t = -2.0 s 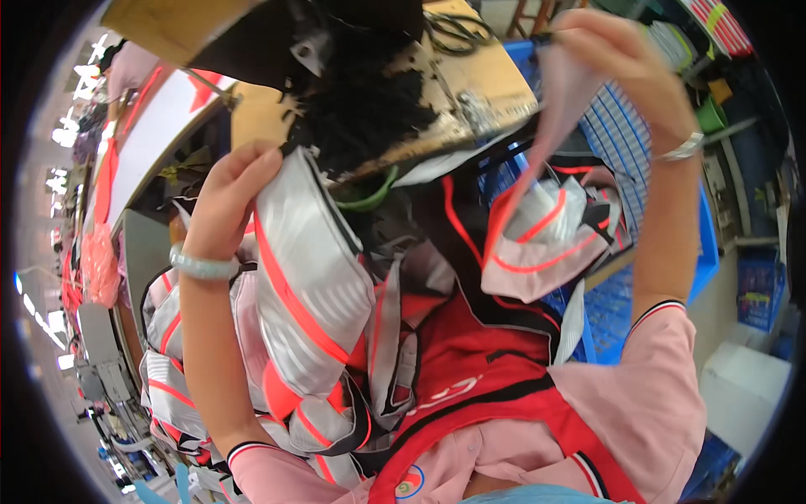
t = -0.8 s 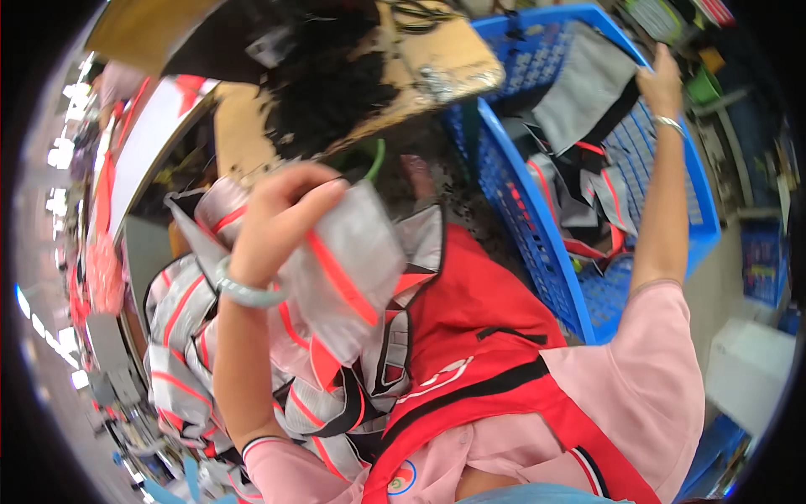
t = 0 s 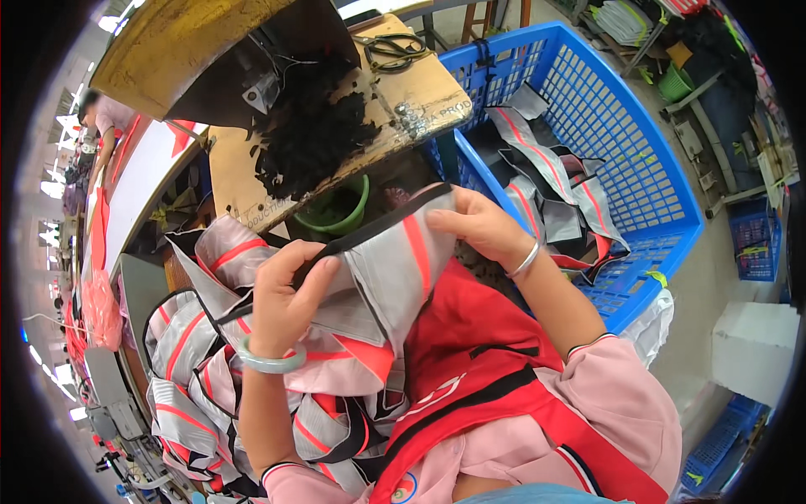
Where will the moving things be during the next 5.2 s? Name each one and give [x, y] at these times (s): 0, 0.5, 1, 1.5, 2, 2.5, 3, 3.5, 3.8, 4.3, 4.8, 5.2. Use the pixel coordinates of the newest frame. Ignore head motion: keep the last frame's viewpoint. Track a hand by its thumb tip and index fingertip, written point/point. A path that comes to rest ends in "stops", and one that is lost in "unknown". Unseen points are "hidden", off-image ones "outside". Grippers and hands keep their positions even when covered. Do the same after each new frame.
grey fabric piece with neon red stripes: [378, 277] [334, 268] [319, 212] [312, 198] [319, 293] [366, 336] [355, 372] [355, 272] [338, 226] [325, 212] [348, 277] [381, 269]
left hand: [334, 264]/[328, 258] [287, 196]/[288, 185] [273, 144]/[274, 144] [262, 130]/[266, 129] [318, 199]/[311, 202] [338, 262]/[338, 254] [296, 379]/[280, 377] [289, 224]/[279, 219] [259, 169]/[264, 175] [242, 140]/[253, 144] [298, 216]/[293, 213] [358, 252]/[349, 254]
right hand: [432, 218]/[417, 201] [328, 198]/[334, 174] [303, 122]/[314, 116] [289, 112]/[297, 113] [316, 247]/[304, 229] [317, 305]/[310, 293] [320, 343]/[320, 329] [350, 174]/[351, 165] [310, 124]/[316, 123] [293, 109]/[300, 109] [372, 249]/[372, 237] [304, 319]/[288, 294]

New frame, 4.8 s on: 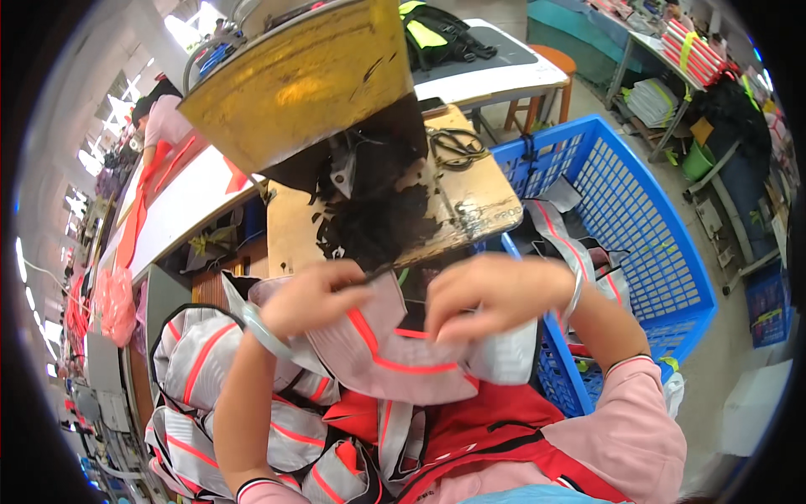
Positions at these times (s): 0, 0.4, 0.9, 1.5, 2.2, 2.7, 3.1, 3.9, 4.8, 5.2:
grey fabric piece with neon red stripes: [403, 353] [429, 345] [431, 368] [402, 285] [387, 272] [400, 292] [456, 359] [481, 351] [443, 281] [444, 257]
grey fabric piece with neon red stripes: hidden hidden hidden hidden hidden hidden [236, 380] [322, 409] [322, 322] [315, 310]
left hand: [366, 291]/[358, 286] [420, 334]/[407, 333] [361, 357]/[365, 326] [339, 245]/[330, 225] [323, 225]/[320, 212] [329, 256]/[331, 245] [393, 341]/[381, 321] [386, 323]/[370, 319] [331, 199]/[335, 204] [315, 190]/[322, 193]
right hand: [439, 336]/[438, 325] [354, 383]/[343, 359] [419, 336]/[420, 320] [397, 206]/[402, 200] [367, 186]/[372, 182] [432, 219]/[427, 215] [432, 318]/[416, 305] [489, 276]/[467, 263] [430, 174]/[422, 186] [443, 154]/[435, 167]

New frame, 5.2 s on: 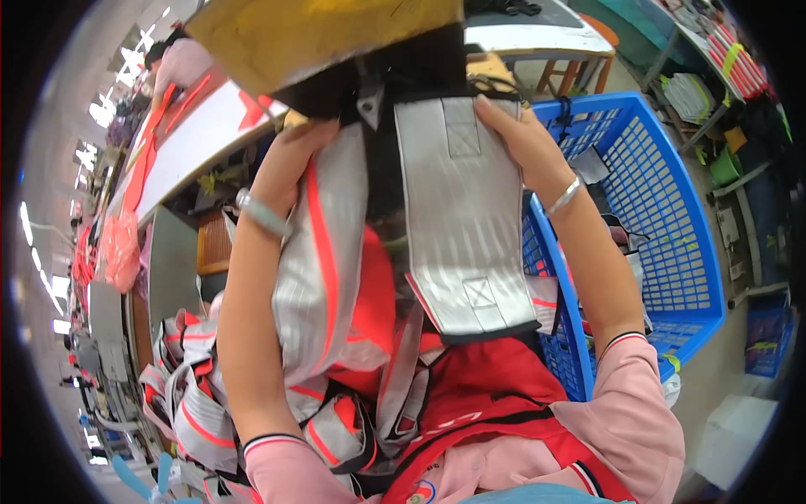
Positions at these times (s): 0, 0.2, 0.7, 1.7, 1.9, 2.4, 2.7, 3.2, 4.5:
grey fabric piece with neon red stripes: [463, 214] [539, 261] [612, 258] [605, 256] stops
grey fabric piece with neon red stripes: [325, 258] [326, 308] [420, 367] [408, 354] [406, 350] [417, 309] [402, 268] [394, 247] [427, 367]
left hand: [335, 131]/[342, 135] [339, 201]/[339, 202] [473, 301]/[458, 289] [428, 258]/[420, 245] [423, 284]/[418, 269] [382, 240]/[386, 224] [373, 193]/[365, 184] [368, 159]/[360, 156] [379, 346]/[372, 317]
right hand: [477, 104]/[465, 117] [585, 141]/[573, 129] unknown

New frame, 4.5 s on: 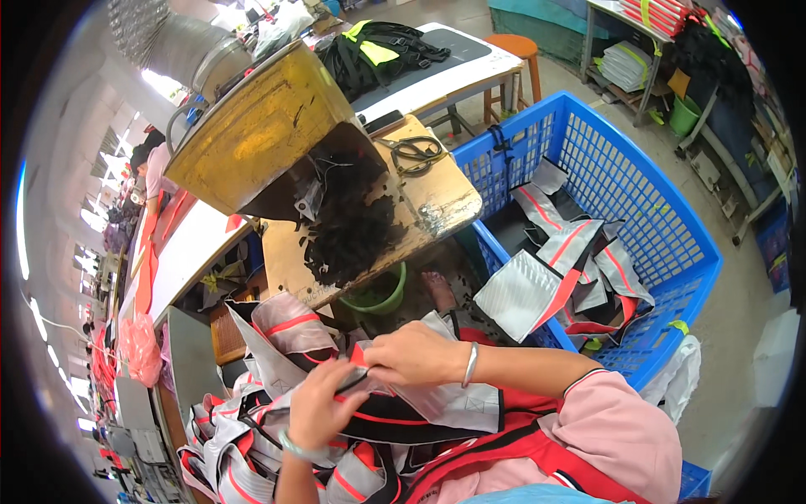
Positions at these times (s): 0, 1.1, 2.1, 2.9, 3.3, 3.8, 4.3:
grey fabric piece with neon red stripes: [409, 397] [440, 359] [396, 325] [375, 310] [370, 308] [374, 300] [424, 370]
left hand: [362, 385]/[352, 363] [393, 330]/[391, 317] [333, 285]/[331, 277] [314, 251]/[319, 246] [306, 243]/[312, 237] [290, 241]/[296, 235] [388, 315]/[382, 311]
right hand: [373, 374]/[377, 364] [422, 296]/[433, 273] [369, 262]/[372, 252] [343, 225]/[350, 219] [338, 217]/[345, 215] [344, 206]/[347, 205] [350, 362]/[345, 347]

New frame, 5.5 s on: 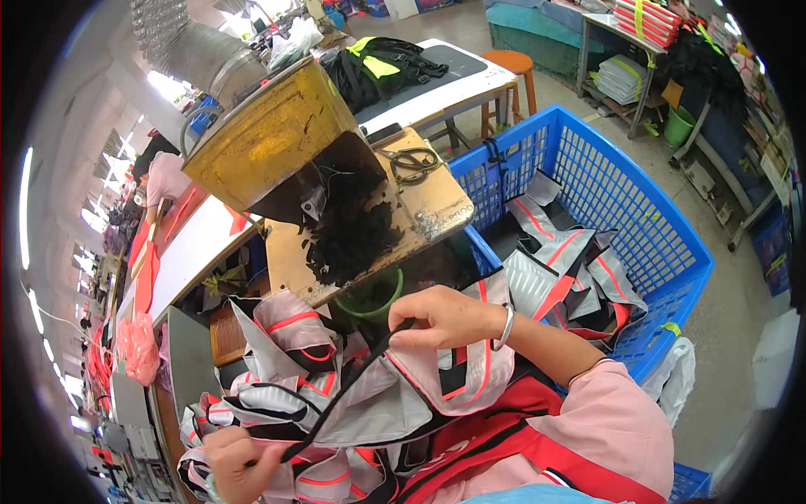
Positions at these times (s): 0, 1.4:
grey fabric piece with neon red stripes: [409, 384] [362, 295]
left hand: [280, 449]/[260, 463] [322, 245]/[321, 244]
right hand: [398, 342]/[402, 331] [343, 226]/[352, 221]

